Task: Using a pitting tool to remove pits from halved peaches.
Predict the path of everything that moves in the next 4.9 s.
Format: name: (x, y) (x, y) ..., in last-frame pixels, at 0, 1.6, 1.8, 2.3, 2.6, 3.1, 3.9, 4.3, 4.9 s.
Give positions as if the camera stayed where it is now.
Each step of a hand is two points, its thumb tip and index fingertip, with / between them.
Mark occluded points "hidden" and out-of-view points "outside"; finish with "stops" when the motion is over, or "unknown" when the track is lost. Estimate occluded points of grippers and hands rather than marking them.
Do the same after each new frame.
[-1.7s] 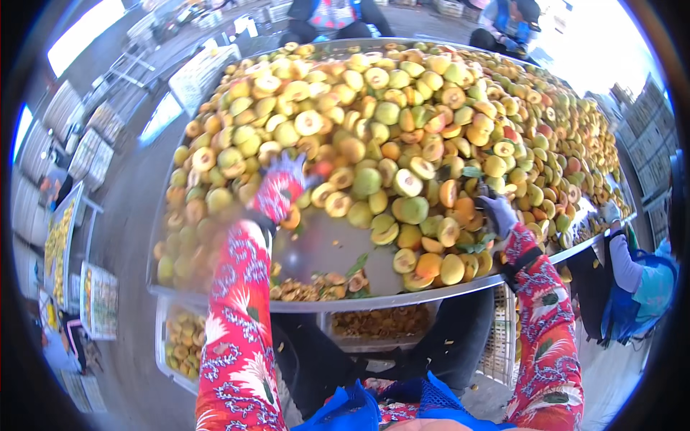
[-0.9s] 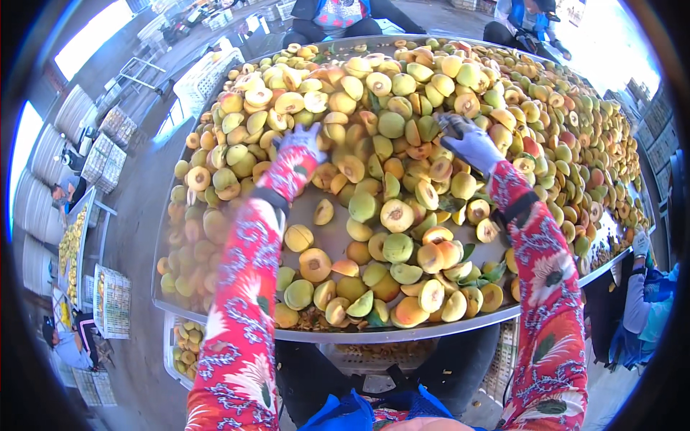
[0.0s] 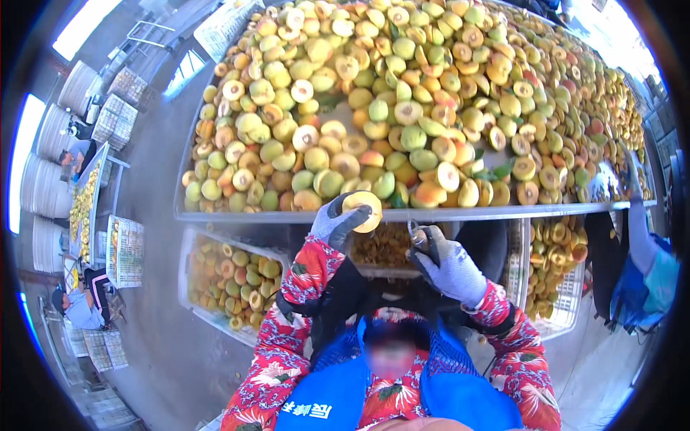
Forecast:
wooden-handled pitting tool: (417, 236) (396, 296) (400, 298) (419, 277) (424, 276) (417, 283) (405, 280) (395, 284) (401, 294)
yellow peach half: (362, 211) (390, 268) (390, 267) (281, 265) hidden hidden hidden hidden hidden
orange-yellow peach half: (307, 200) (307, 200) (307, 200) (307, 200) (307, 200) (307, 200) (349, 229) (382, 274) (397, 276)
left hand: (363, 210)/(363, 192) (370, 261)/(385, 256) (370, 260)/(389, 259) (295, 269)/(281, 255) (263, 270)/(245, 265) (269, 226)/(261, 221) (339, 219)/(346, 210) (386, 268)/(388, 255) (391, 265)/(394, 265)
right hand: (415, 254)/(422, 236) (397, 283)/(386, 301) (400, 281)/(390, 299) (428, 266)/(409, 282) (433, 266)/(415, 281) (424, 272)/(407, 286) (405, 290)/(407, 289) (394, 299)/(403, 291) (401, 298)/(398, 314)

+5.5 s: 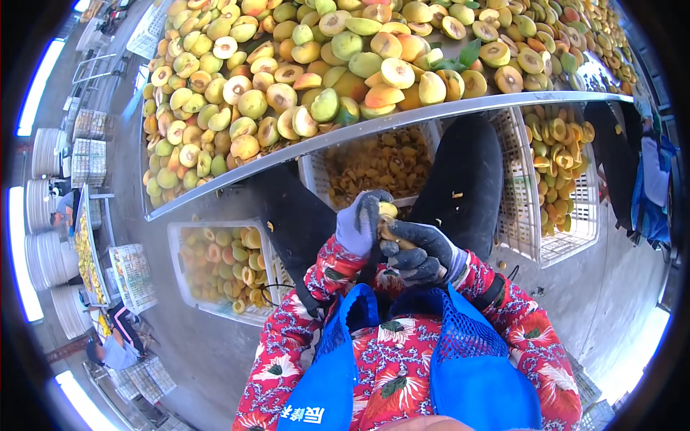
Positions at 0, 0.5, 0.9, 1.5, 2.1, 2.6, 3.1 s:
wooden-handled pitting tool: (397, 237) (385, 202) (472, 386) (462, 388) (379, 227) (394, 243) (397, 195)
yellow peach half: (268, 130) (268, 130) (266, 117) (303, 185) (361, 222) (378, 219) hidden
left hand: (372, 199)/(383, 195) (240, 224)/(224, 220) (305, 127)/(286, 107) (304, 182)/(309, 164) (365, 212)/(365, 203) (361, 205)/(385, 202) (259, 223)/(249, 219)
right hand: (395, 223)/(394, 249) (397, 208)/(396, 230) (492, 398)/(434, 377) (477, 401)/(433, 385) (381, 246)/(391, 231) (394, 228)/(398, 254) (404, 178)/(384, 195)

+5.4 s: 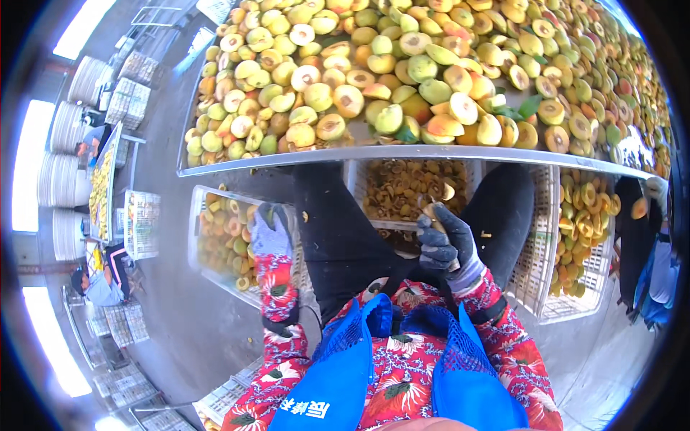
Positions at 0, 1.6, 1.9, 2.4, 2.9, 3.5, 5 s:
wooden-handled pitting tool: (437, 221) (398, 238) (407, 262) (415, 256) (433, 221) (417, 213) (418, 249)
yellow peach half: (330, 127) (389, 221) (395, 227) (405, 231) hidden hidden hidden
yellow peach half: (348, 101) (348, 101) (348, 101) (348, 101) (348, 101) (343, 143) (411, 220)
left hand: (282, 209)/(272, 203) (378, 209)/(387, 202) (384, 217)/(390, 210) (397, 227)/(405, 213) (259, 192)/(238, 178) (345, 142)/(340, 133) (401, 212)/(400, 203)
right hand: (441, 205)/(429, 222) (395, 250)/(402, 252) (406, 244)/(401, 268) (419, 244)/(416, 268) (434, 204)/(426, 219) (414, 226)/(411, 237) (421, 233)/(418, 254)

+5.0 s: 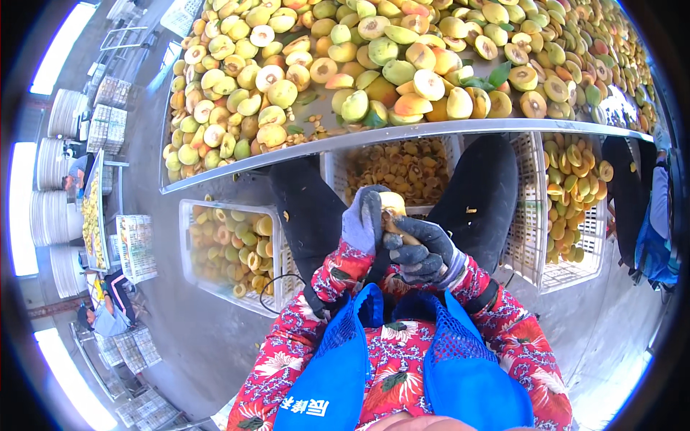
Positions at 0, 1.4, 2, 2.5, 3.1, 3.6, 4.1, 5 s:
wooden-handled pitting tool: (401, 233) (386, 217) (383, 232) (401, 240) (411, 197) (423, 189) (422, 174) (381, 212)
green peach half: (355, 106) (366, 205) (372, 225) (388, 216) hidden hidden hidden hidden
yellow-green peach half: (342, 101) (342, 101) (342, 101) (342, 101) (342, 101) (327, 111) (340, 171) (367, 198)
left hand: (380, 198)/(379, 189) (349, 198)/(365, 174) (367, 208)/(380, 205) (366, 196)/(390, 201) (276, 172)/(262, 161) (322, 112)/(329, 96) (344, 172)/(340, 157) (341, 181)/(368, 179)
right hand: (402, 217)/(401, 238) (385, 236)/(396, 226) (383, 246)/(398, 238) (402, 224)/(399, 249) (411, 179)/(395, 192) (421, 175)/(414, 191) (422, 165)/(415, 183) (382, 221)/(393, 217)

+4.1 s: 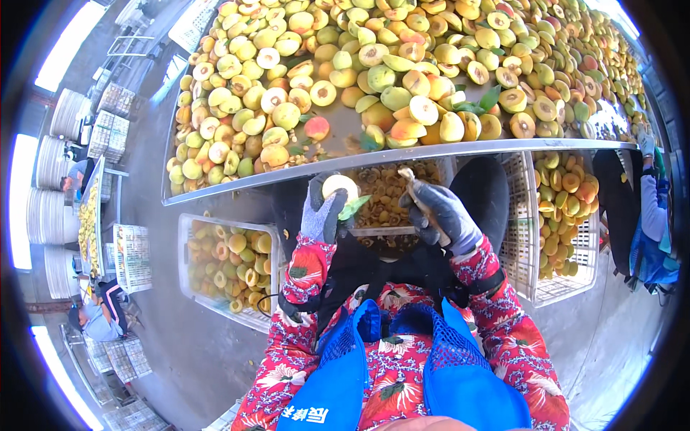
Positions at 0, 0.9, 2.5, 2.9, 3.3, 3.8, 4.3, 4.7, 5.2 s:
wooden-handled pitting tool: (417, 194) (378, 230) (415, 187) (380, 210) (378, 229) (396, 248) (407, 225) (406, 220) (385, 213)
yellow-green peach half: (340, 191) (365, 217) hidden hidden hidden hidden hidden hidden hidden
red-blushed peach half: (317, 128) (317, 128) (321, 125) (361, 198) (371, 215) (382, 219) (335, 219) hidden hidden
orange-yellow peach half: (274, 155) (274, 155) (274, 155) (274, 155) (274, 155) (274, 155) (274, 155) (274, 155) (312, 171)
left hand: (344, 191)/(340, 178) (341, 200)/(366, 199) (323, 132)/(321, 117) (339, 174)/(368, 181) (361, 195)/(375, 204) (373, 198)/(379, 208) (337, 214)/(331, 208) (241, 203)/(220, 198) (314, 171)/(311, 161)
right hand: (417, 186)/(411, 203) (379, 239)/(389, 235) (423, 170)/(408, 185) (385, 226)/(395, 221) (374, 244)/(382, 237) (392, 229)/(388, 254) (409, 202)/(400, 223) (409, 204)/(397, 225) (388, 225)/(386, 236)

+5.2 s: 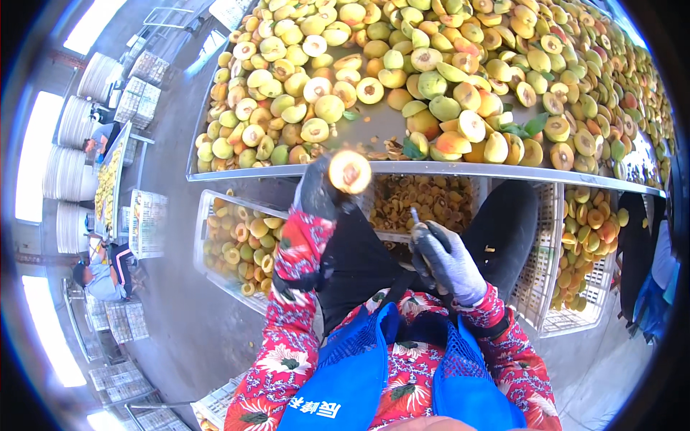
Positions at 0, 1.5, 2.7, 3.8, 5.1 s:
wooden-handled pitting tool: (417, 224) (404, 250) (409, 262) (426, 277) (431, 267)
orange-yellow peach half: (349, 172) (399, 237) (407, 246) (415, 243) (420, 238)
left hand: (351, 172)/(348, 160) (387, 227)/(394, 217) (401, 235)/(408, 233) (417, 243)/(418, 231) (407, 225)/(422, 225)
right hand: (418, 237)/(414, 247) (398, 266)/(406, 263) (404, 268)/(400, 277) (424, 251)/(413, 272) (432, 248)/(429, 269)

